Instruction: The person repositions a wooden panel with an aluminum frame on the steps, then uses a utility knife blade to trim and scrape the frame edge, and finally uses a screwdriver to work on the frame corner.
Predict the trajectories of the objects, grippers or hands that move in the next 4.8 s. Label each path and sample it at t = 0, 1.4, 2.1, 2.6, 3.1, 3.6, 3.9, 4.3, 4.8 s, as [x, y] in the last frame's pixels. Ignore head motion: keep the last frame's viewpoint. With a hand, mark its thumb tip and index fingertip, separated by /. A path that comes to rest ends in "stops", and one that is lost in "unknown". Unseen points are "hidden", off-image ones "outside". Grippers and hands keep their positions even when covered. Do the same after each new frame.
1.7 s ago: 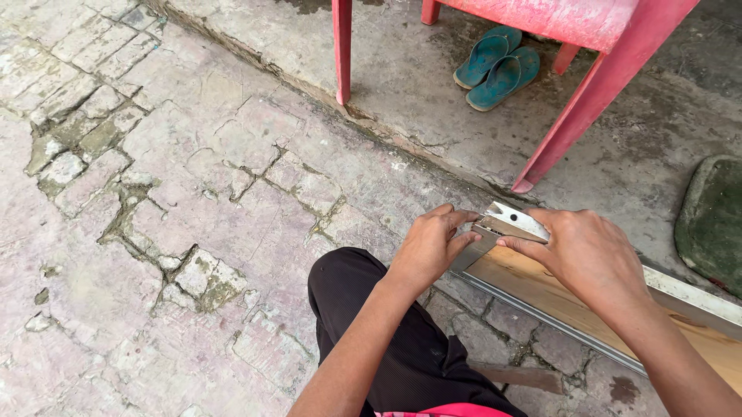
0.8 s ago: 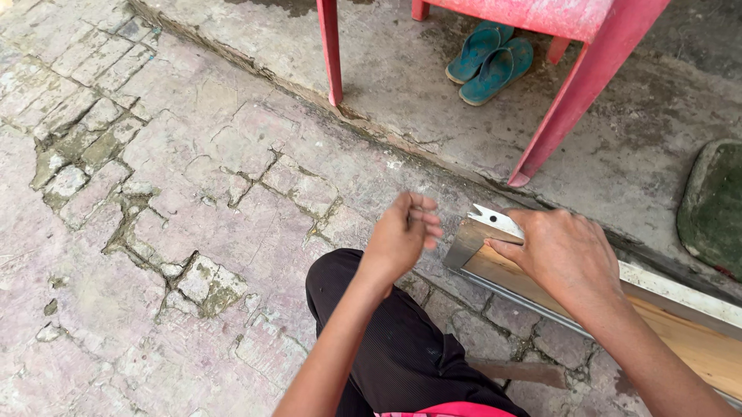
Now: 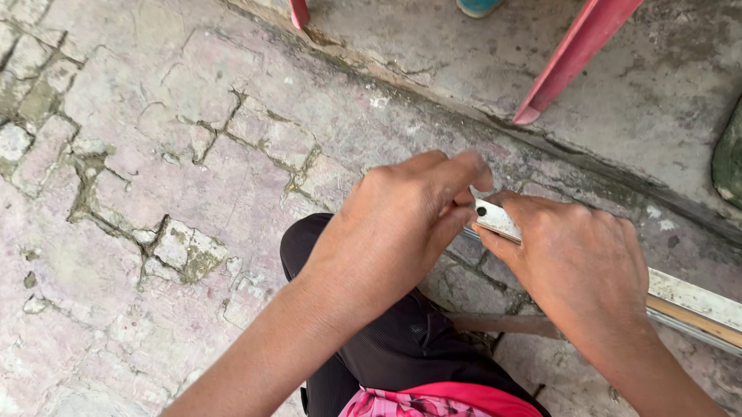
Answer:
aluminum-framed wooden panel: [661, 301] [662, 305] [664, 320] [656, 295] [660, 310] [660, 307] [661, 305] [662, 287] [664, 292]
small metal screw: hidden [419, 136] hidden hidden hidden hidden hidden [475, 252] hidden
left hand: [468, 215]/[478, 183] [393, 136]/[418, 138] [450, 193]/[455, 178] [454, 219]/[466, 197] [444, 245]/[481, 211] [442, 243]/[468, 218] [448, 237]/[477, 206] [419, 253]/[445, 224] [436, 274]/[463, 230]
right hand: [481, 242]/[508, 207] [478, 238]/[512, 217] [464, 235]/[484, 196] [474, 244]/[503, 215] [491, 275]/[507, 248] [488, 273]/[508, 248] [484, 267]/[505, 242] [478, 264]/[482, 216] [478, 270]/[481, 219]

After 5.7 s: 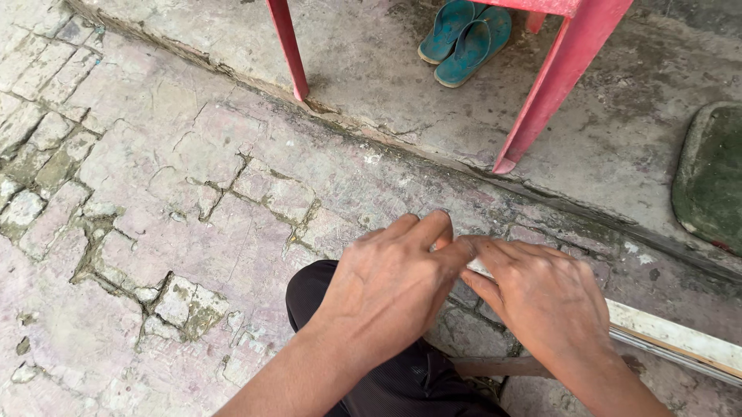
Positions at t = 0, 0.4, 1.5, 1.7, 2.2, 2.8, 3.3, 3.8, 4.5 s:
aluminum-framed wooden panel: [638, 328] [641, 330] [628, 320] stops
left hand: [444, 277]/[461, 253] [423, 255]/[438, 246] [441, 273]/[453, 253] [433, 269]/[448, 247] [416, 282]/[436, 259] [426, 289]/[445, 262] [419, 295]/[449, 261] [417, 256]/[416, 217] [424, 294]/[435, 228]
right hand: [463, 277]/[473, 239] [461, 273]/[470, 238] [457, 276]/[465, 236] [460, 278]/[468, 238] [469, 299]/[473, 254] stops

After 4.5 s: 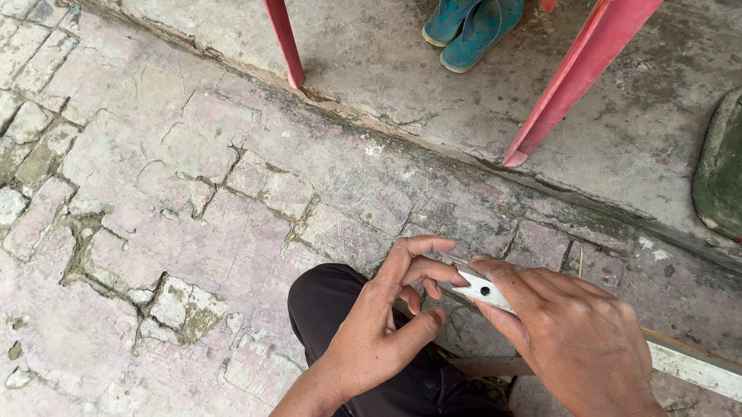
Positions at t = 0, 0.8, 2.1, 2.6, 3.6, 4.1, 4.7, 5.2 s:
left hand: [438, 318]/[448, 244] [431, 321]/[444, 243] [436, 314]/[438, 245] [456, 310]/[453, 239] [458, 299]/[463, 265] [455, 303]/[466, 268] [450, 313]/[446, 261] [457, 332]/[469, 288]
right hand: [482, 312]/[486, 266] [485, 312]/[489, 265] [485, 311]/[497, 275] [485, 318]/[495, 276] [481, 308]/[508, 281] [469, 310]/[496, 274] stops

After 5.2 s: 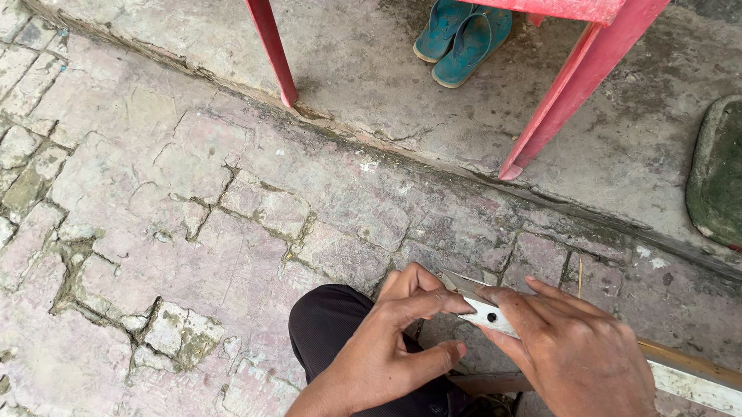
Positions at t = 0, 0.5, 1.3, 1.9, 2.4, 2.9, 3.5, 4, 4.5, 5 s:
aluminum-framed wooden panel: [670, 371] [675, 378] [679, 384] [675, 382] [692, 392] outside outside outside outside outside
left hand: [465, 357]/[475, 312] [455, 350]/[466, 311] [465, 343]/[476, 312] [449, 339]/[469, 310] [480, 333]/[489, 294] [473, 322]/[473, 297] [464, 284]/[456, 242] [468, 291]/[461, 240] [473, 291]/[460, 253] [468, 285]/[473, 246]
right hand: [493, 335]/[504, 294] [495, 335]/[508, 298] [491, 335]/[511, 300] [488, 334]/[509, 303] [481, 322]/[497, 282] [477, 330]/[496, 262] outside outside outside outside

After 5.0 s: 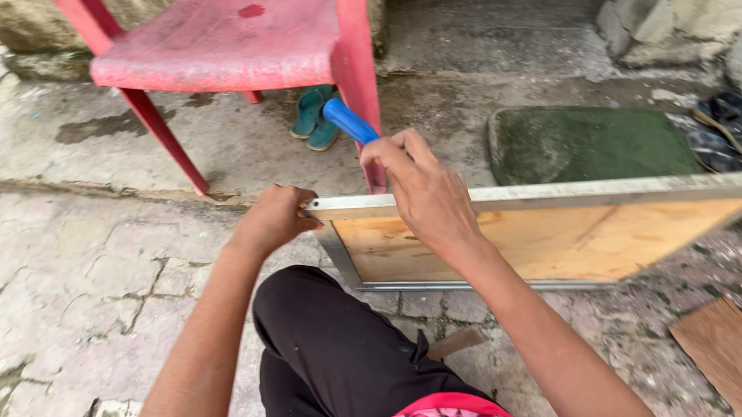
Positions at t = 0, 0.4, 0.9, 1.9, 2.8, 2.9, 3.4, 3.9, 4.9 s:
aluminum-framed wooden panel: [527, 235] [501, 238] [499, 234] [499, 237] [446, 232] [442, 229] [432, 237] [436, 244] [442, 246]
blue-handled screwdriver: [369, 137] [325, 164] [318, 182] [239, 187] [198, 144] [202, 140] [240, 229] [261, 235] [296, 220]
left hand: [317, 227]/[314, 202] [317, 230]/[318, 202] [322, 227]/[316, 205] [224, 182]/[228, 184] [257, 161]/[219, 146] [259, 162]/[219, 147] [263, 223]/[215, 213] [291, 233]/[237, 212] [305, 239]/[282, 213]
right hand: [390, 169]/[371, 163] [326, 225]/[333, 192] [328, 230]/[331, 203] [330, 236]/[337, 213] [324, 239]/[343, 220] [325, 239]/[340, 219] [337, 265]/[338, 236] [345, 272]/[338, 237] [355, 247]/[361, 248]

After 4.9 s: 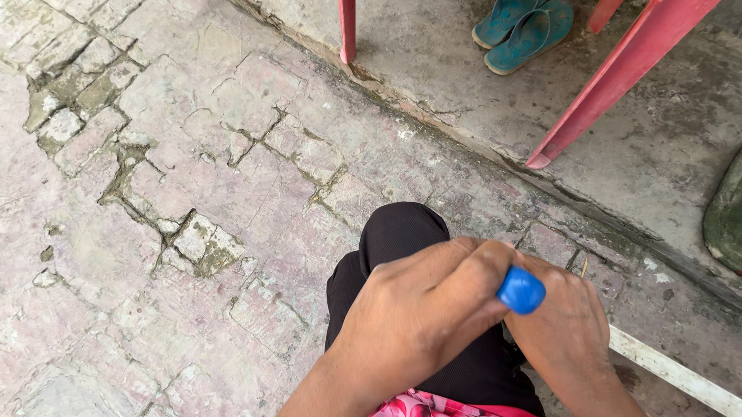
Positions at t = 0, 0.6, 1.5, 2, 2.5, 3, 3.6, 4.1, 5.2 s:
aluminum-framed wooden panel: [643, 357] [698, 401] outside [714, 416] outside [712, 410] [710, 408] [706, 404] [666, 343]
blue-handled screwdriver: [519, 290] [533, 245] [575, 231] [553, 255] [552, 239] [550, 224] [565, 240] [565, 234] [499, 174]
left hand: [511, 313]/[503, 266] [555, 268]/[519, 209] [698, 171]/[642, 175] [661, 90]/[655, 146] [734, 119]/[658, 203] [593, 232]/[535, 183] [598, 249]/[555, 203] [602, 254]/[548, 212] [517, 195]/[487, 165]
right hand: [508, 271]/[511, 273] [484, 261]/[506, 230] [504, 236]/[494, 231] [500, 228]/[492, 223] [502, 232]/[491, 225] [492, 228]/[485, 220] [478, 258]/[490, 219] [481, 249]/[490, 218] [488, 261]/[527, 252]

